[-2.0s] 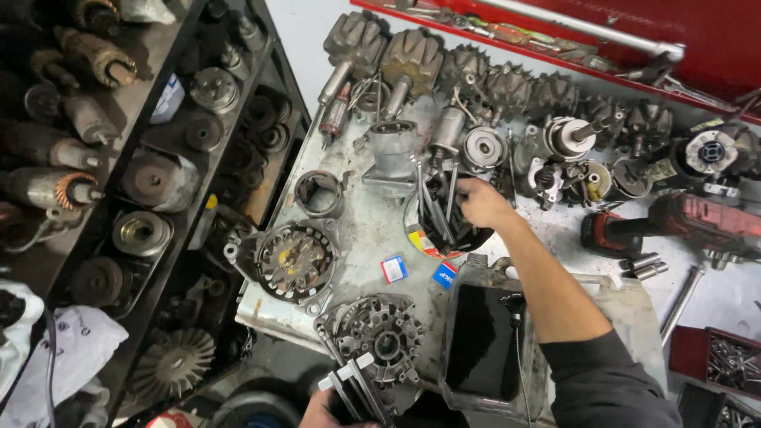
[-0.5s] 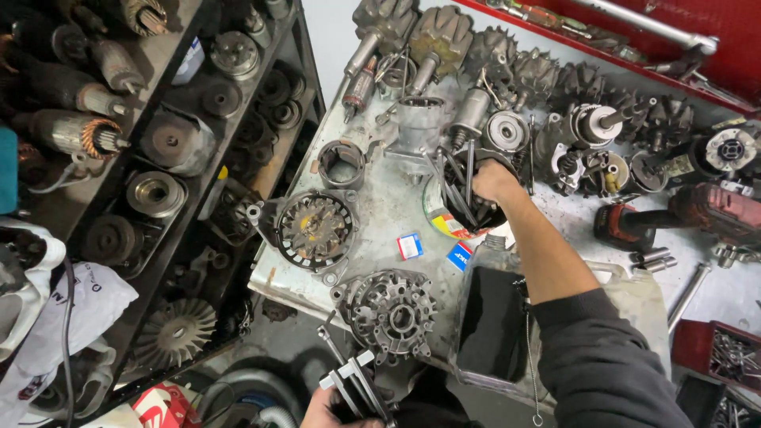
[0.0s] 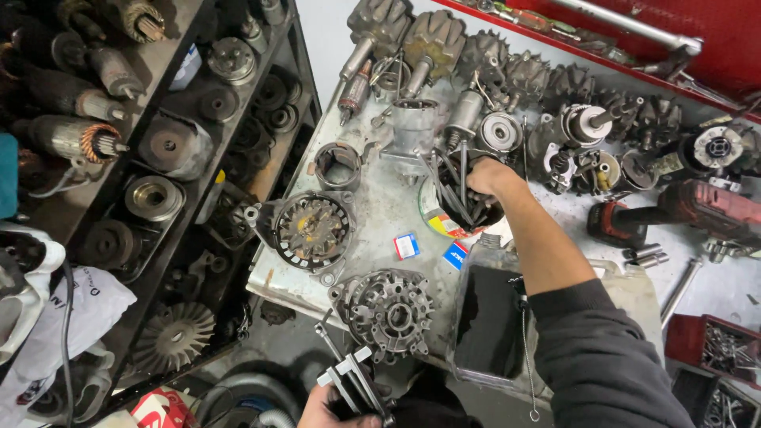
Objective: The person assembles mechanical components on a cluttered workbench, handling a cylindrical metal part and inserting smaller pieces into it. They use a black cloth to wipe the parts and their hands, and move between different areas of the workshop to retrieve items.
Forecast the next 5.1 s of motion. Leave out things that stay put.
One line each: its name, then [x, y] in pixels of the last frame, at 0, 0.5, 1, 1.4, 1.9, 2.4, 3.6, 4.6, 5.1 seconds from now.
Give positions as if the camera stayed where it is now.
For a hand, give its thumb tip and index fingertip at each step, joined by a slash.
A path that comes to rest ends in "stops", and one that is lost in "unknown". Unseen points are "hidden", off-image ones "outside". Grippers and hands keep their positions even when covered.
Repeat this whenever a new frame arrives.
metal bearing puller: [352, 379] [354, 377] [352, 383] [361, 384] [371, 391] [390, 347] [362, 374] outside outside
dark flat metal plate: hidden [465, 203] [486, 172] [484, 179] [481, 188] [476, 200] [476, 200] hidden hidden
left hand: [376, 419]/[367, 367] [378, 418]/[367, 364] [377, 426]/[362, 374] outside/[372, 378] outside/[384, 378] [413, 391]/[395, 332] [398, 424]/[398, 362] outside outside
right hand: [472, 181]/[469, 186] [460, 207]/[467, 175] [482, 172]/[504, 156] [445, 194]/[445, 187] [438, 188]/[441, 183] [495, 326]/[499, 326] [468, 425]/[461, 416] outside outside

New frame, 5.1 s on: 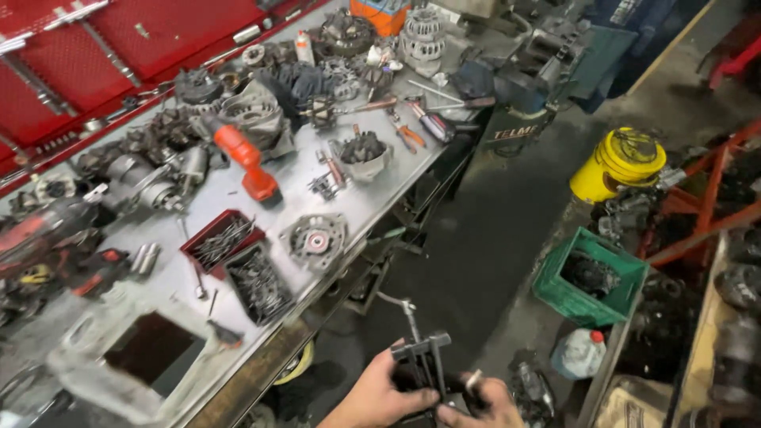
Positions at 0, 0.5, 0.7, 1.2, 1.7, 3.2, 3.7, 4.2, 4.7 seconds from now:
metal bearing puller: [424, 360] [482, 222] [469, 182] [434, 142] [410, 149] [401, 144] stops
dark claw-pole alternator rotor: [376, 81] [376, 81] [376, 81] [376, 81] [376, 81] [555, 54] [555, 65] [552, 68] [562, 67]
left hand: [429, 392]/[424, 344] [488, 241]/[482, 222] [487, 200]/[479, 191] [461, 141]/[435, 144] [437, 146]/[411, 154] [423, 147]/[401, 151] [418, 148]/[390, 151] [564, 61]/[541, 30] [572, 72]/[554, 38]
right hand: [447, 411]/[453, 374] [492, 277]/[505, 253] [493, 207]/[494, 196] [424, 96]/[429, 91] [372, 63]/[383, 68] [565, 32]/[583, 34] [561, 44]/[573, 44] [563, 43]/[576, 51] [598, 97]/[598, 96]

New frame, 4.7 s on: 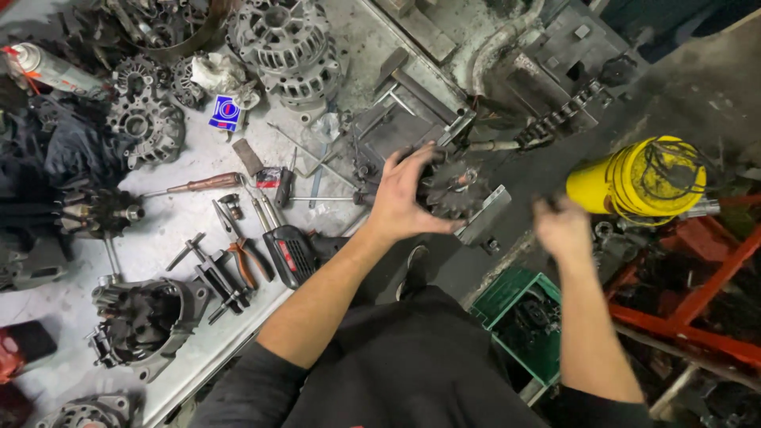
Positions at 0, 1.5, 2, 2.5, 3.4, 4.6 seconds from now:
dark claw-pole alternator rotor: [454, 190] [457, 174] [455, 171] [458, 167] [454, 165] [332, 248]
steel vise handle: hidden [503, 252] [513, 201] [495, 229] [501, 223] [474, 214]
left hand: [455, 227]/[437, 153] [463, 210]/[433, 157] [463, 206]/[431, 153] [463, 211]/[435, 147] [471, 205]/[428, 128] [354, 272]/[307, 209]
right hand: [532, 203]/[538, 194] [490, 283]/[493, 274] [499, 230]/[510, 195] [477, 230]/[489, 209] [514, 205]/[494, 194] [442, 296]/[441, 279]

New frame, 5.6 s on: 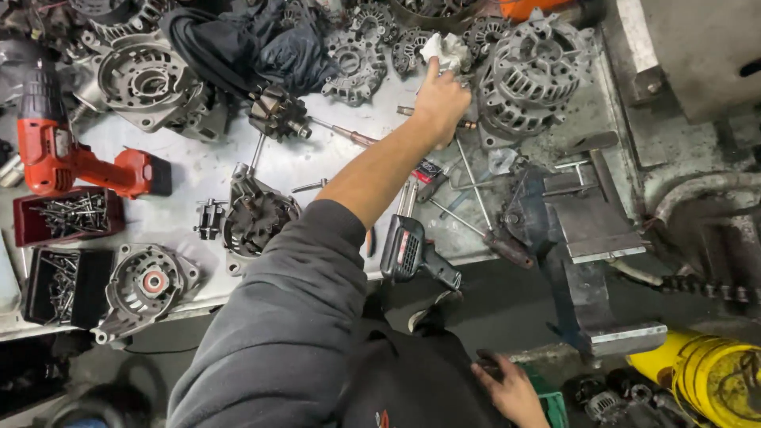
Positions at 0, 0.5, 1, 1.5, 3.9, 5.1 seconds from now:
dark claw-pole alternator rotor: [428, 183] [388, 128] [388, 128] [388, 128] hidden hidden
alternator housing with dark rotor inside: [257, 220] [252, 227] [247, 234] [244, 236] hidden hidden
left hand: [430, 140]/[446, 107] [262, 233]/[241, 209] [210, 235]/[204, 235] [213, 252]/[225, 246] unknown
right hand: [476, 367]/[482, 353] [421, 333]/[428, 317] [341, 335]/[346, 316] [338, 332]/[341, 319] outside unknown

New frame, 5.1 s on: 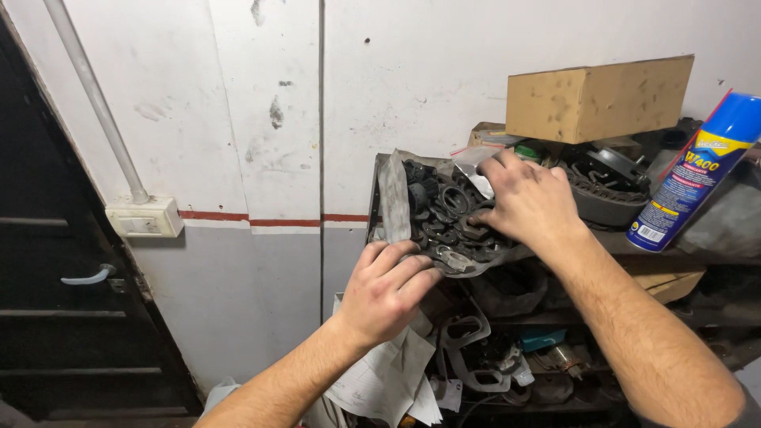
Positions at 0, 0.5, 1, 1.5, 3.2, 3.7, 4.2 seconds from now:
clear zip bag: [478, 166] [509, 172] [509, 172] [509, 172] hidden [522, 183] hidden
left hand: [420, 284]/[435, 268] [415, 296]/[417, 287] [419, 300]/[423, 293] [422, 304]/[427, 295] [530, 313]/[516, 276] [457, 282]/[440, 256] [460, 289]/[446, 262]
right hand: [474, 227]/[488, 171] [446, 262]/[441, 221] [466, 268]/[447, 239] [437, 252]/[431, 200] [552, 227]/[555, 197] [500, 219]/[513, 178] [492, 220]/[500, 174]

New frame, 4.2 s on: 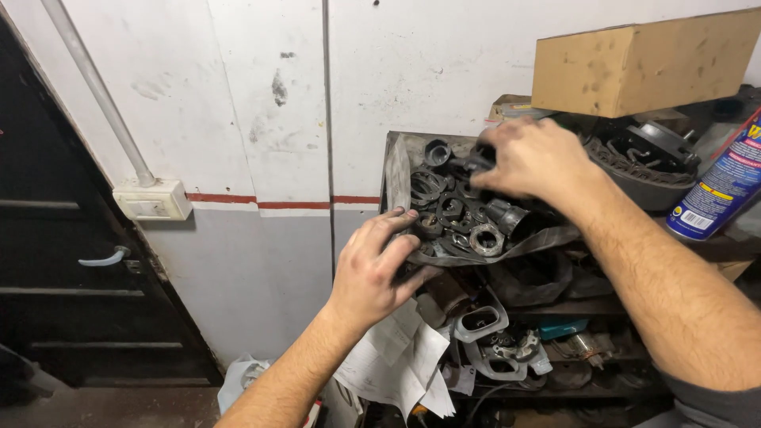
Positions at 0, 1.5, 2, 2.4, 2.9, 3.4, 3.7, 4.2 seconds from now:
black round washer: hidden hidden [469, 142] [460, 173] [511, 207] outside outside hidden
left hand: [431, 272]/[414, 243] [451, 178]/[452, 166] [461, 147]/[451, 127] [445, 166]/[443, 156] [484, 196]/[485, 178] outside outside unknown
right hand: [474, 195]/[487, 144] [757, 410]/[736, 356] unknown

